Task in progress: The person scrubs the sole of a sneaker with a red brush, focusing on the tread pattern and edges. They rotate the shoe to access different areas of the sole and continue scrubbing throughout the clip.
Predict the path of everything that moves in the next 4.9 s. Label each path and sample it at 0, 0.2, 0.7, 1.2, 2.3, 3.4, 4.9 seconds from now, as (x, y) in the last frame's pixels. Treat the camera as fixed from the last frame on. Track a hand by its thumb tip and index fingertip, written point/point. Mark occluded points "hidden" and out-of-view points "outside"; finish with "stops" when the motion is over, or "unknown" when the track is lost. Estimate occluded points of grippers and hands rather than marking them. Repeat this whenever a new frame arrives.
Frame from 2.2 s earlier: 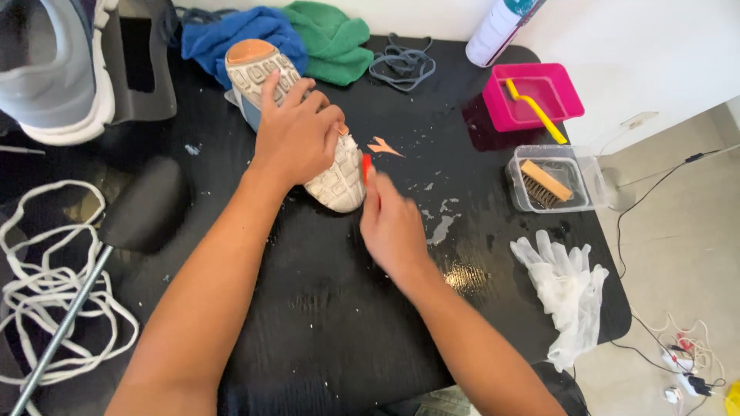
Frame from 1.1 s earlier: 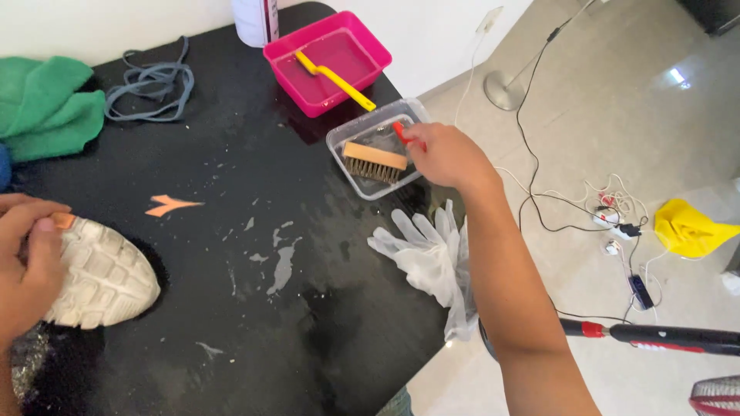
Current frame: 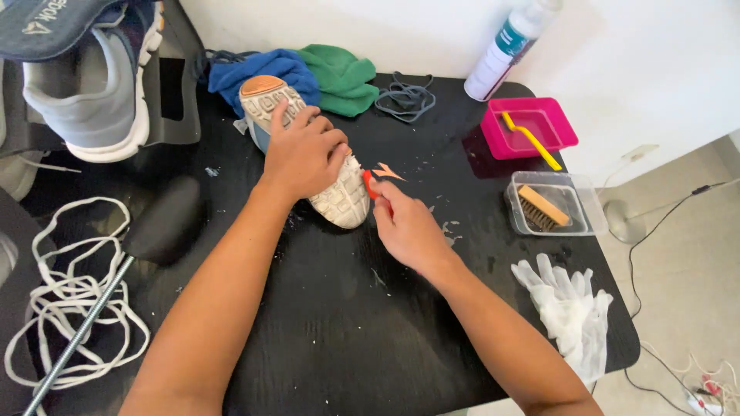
red scrubbing brush: (373, 188) (374, 188) (374, 183) (430, 182) (357, 240) (337, 221) (331, 188)
left hand: (345, 146)/(341, 146) (346, 146)/(340, 149) (347, 146)/(341, 151) (346, 146)/(342, 149) (336, 151)/(338, 158) (329, 130)/(341, 160) (300, 132)/(329, 116)
right hand: (378, 205)/(369, 191) (368, 190)/(361, 180) (372, 189)/(366, 180) (426, 186)/(417, 162) (347, 243)/(341, 224) (348, 249)/(340, 231) (320, 195)/(327, 197)

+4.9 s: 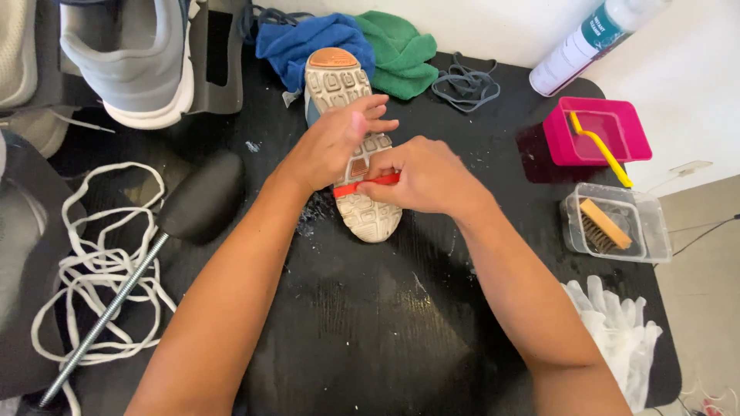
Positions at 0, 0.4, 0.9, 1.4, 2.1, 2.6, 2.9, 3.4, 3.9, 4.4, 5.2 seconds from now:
blue-grey sneaker with white and orange sole: (353, 144) (354, 144) (355, 142) (355, 141) (355, 143) (353, 143) (352, 142) (349, 143) (348, 141) (350, 142) (365, 154)
red scrubbing brush: (382, 181) (391, 173) (398, 171) (424, 166) (426, 203) (407, 214) (405, 221) (407, 193) (398, 205) (403, 220) (503, 232)
left hand: (360, 117)/(389, 100) (372, 119)/(392, 108) (368, 114)/(391, 109) (370, 118)/(391, 111) (390, 132)/(399, 158) (402, 136)/(397, 166) (400, 131)/(397, 158) (396, 135)/(388, 162) (385, 128)/(384, 148) (385, 128)/(392, 154) (422, 245)/(425, 162)
right hand: (369, 188)/(375, 190) (377, 182)/(387, 182) (384, 183)/(396, 179) (414, 176)/(426, 176) (431, 199)/(415, 177) (409, 216)/(405, 201) (405, 228)/(403, 212) (406, 184)/(404, 171) (396, 212)/(389, 199) (400, 229)/(399, 222) (499, 230)/(495, 208)

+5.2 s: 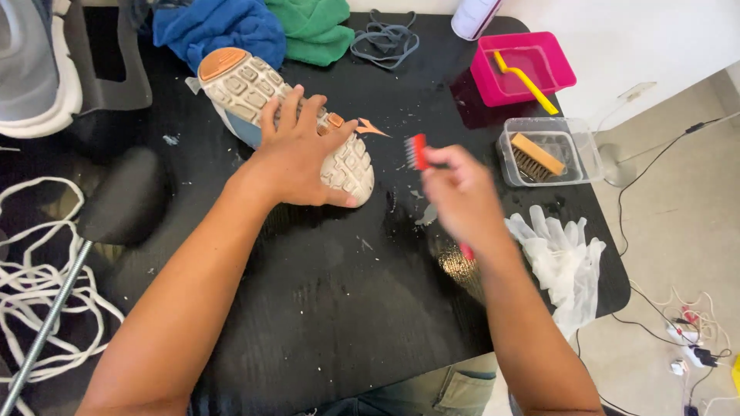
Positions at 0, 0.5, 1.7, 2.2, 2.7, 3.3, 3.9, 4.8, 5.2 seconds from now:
blue-grey sneaker with white and orange sole: (286, 127) (287, 126) (275, 119) (270, 124) (265, 123) (262, 121) (263, 122) (266, 110) (263, 107)
red scrubbing brush: (435, 179) (385, 203) (384, 210) (384, 195) (383, 175) (384, 177) (383, 186) (387, 174) (353, 148)
left hand: (360, 206)/(350, 125) (350, 220)/(359, 141) (348, 200)/(347, 121) (353, 186)/(353, 123) (359, 177)/(349, 120) (360, 170)/(338, 104) (362, 175)/(335, 104) (343, 133)/(333, 87) (314, 112)/(317, 105)
right hand: (429, 177)/(424, 158) (384, 215)/(379, 204) (386, 191)/(378, 182) (385, 173)/(382, 162) (382, 156)/(377, 147) (384, 158)/(376, 152) (377, 170)/(370, 163) (381, 154)/(368, 150) (352, 159)/(350, 156)

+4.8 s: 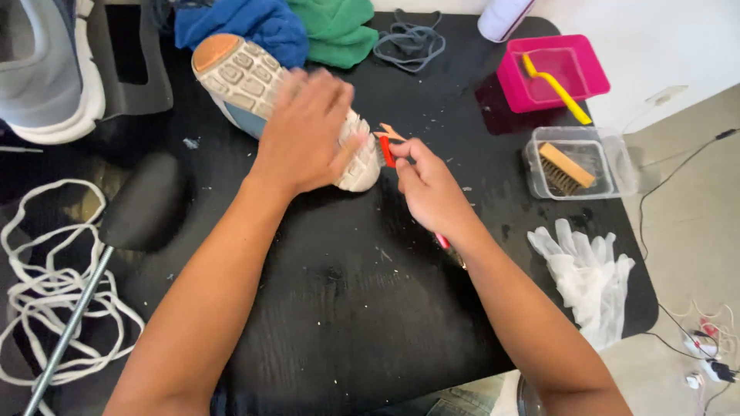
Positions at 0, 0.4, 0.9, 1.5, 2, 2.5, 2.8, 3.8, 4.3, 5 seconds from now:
red scrubbing brush: (407, 183) (374, 154) (368, 140) (380, 196) (375, 175) (349, 190) (355, 191) (350, 199) (364, 197) (339, 203)
left hand: (365, 139)/(357, 91) (335, 115)/(339, 108) (323, 115)/(335, 109) (326, 113)/(336, 110) (327, 120)/(335, 109) (323, 111)/(325, 91) (330, 106)/(326, 99) (333, 106)/(329, 111) (331, 104)/(328, 110) (328, 102)/(328, 109)
right hand: (403, 162)/(389, 156) (373, 166)/(371, 163) (368, 156)/(366, 155) (382, 208)/(379, 204) (376, 182)/(373, 178) (356, 214)/(348, 205) (376, 218)/(363, 201) (357, 208)/(330, 195) (372, 203)/(344, 192) (357, 208)/(321, 198)

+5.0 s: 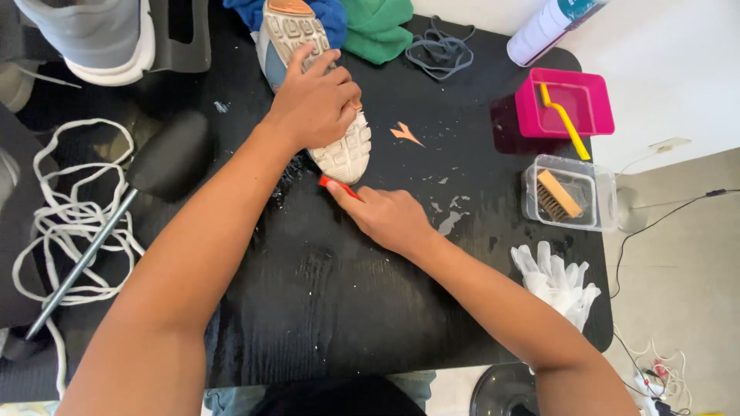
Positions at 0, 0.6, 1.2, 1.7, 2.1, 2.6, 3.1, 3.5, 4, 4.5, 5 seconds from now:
blue-grey sneaker with white and orange sole: (314, 90) (318, 92) (316, 90) (312, 92) (311, 90) (312, 90) (315, 91) (314, 90) (315, 86) (302, 88) (298, 139)
red scrubbing brush: (348, 192) (351, 192) (361, 193) (341, 131) (337, 135) (333, 140) (342, 166) (351, 166) (534, 252) (599, 200) (546, 197)
left hand: (355, 98)/(353, 103) (357, 99)/(353, 106) (355, 98)/(351, 104) (345, 79)/(360, 82) (350, 77)/(358, 80) (351, 76)/(358, 73) (350, 71)/(359, 94) (353, 71)/(358, 83) (320, 114)/(347, 62) (324, 164)/(344, 66) (351, 169)/(302, 106)
right hand: (364, 199)/(333, 184) (363, 199)/(337, 187) (366, 202)/(345, 188) (348, 156)/(337, 141) (333, 141)/(323, 138) (338, 161)/(328, 148) (349, 190)/(342, 173) (357, 191)/(347, 173) (533, 245)/(532, 226) (600, 211)/(591, 198) (546, 194)/(544, 178)

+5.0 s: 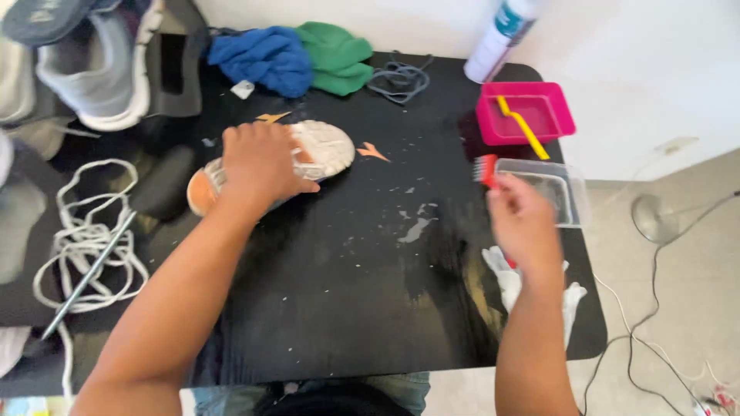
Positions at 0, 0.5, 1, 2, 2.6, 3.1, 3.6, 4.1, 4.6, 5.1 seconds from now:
blue-grey sneaker with white and orange sole: (272, 165) (276, 155) (286, 140) (306, 132) (315, 144) (315, 144) (316, 145) (313, 140) (305, 134) (299, 130)
red scrubbing brush: (496, 196) (364, 167) (381, 155) (269, 155) (261, 163) (263, 173) (275, 182) (278, 177) (264, 168) (308, 194)
left hand: (320, 188)/(275, 138) (286, 180)/(309, 147) (333, 213)/(274, 170) (283, 186)/(277, 153) (286, 195)/(288, 172) (284, 194)/(282, 176) (284, 202)/(279, 181) (282, 198)/(279, 188) (284, 196)/(276, 188) (286, 198)/(277, 168)
right hand: (493, 193)/(494, 180) (359, 175)/(352, 159) (354, 164)/(372, 170) (284, 176)/(270, 148) (273, 187)/(264, 166) (278, 197)/(267, 181) (291, 207)/(279, 192) (290, 201)/(282, 182) (279, 193)/(267, 171) (295, 196)/(291, 192)

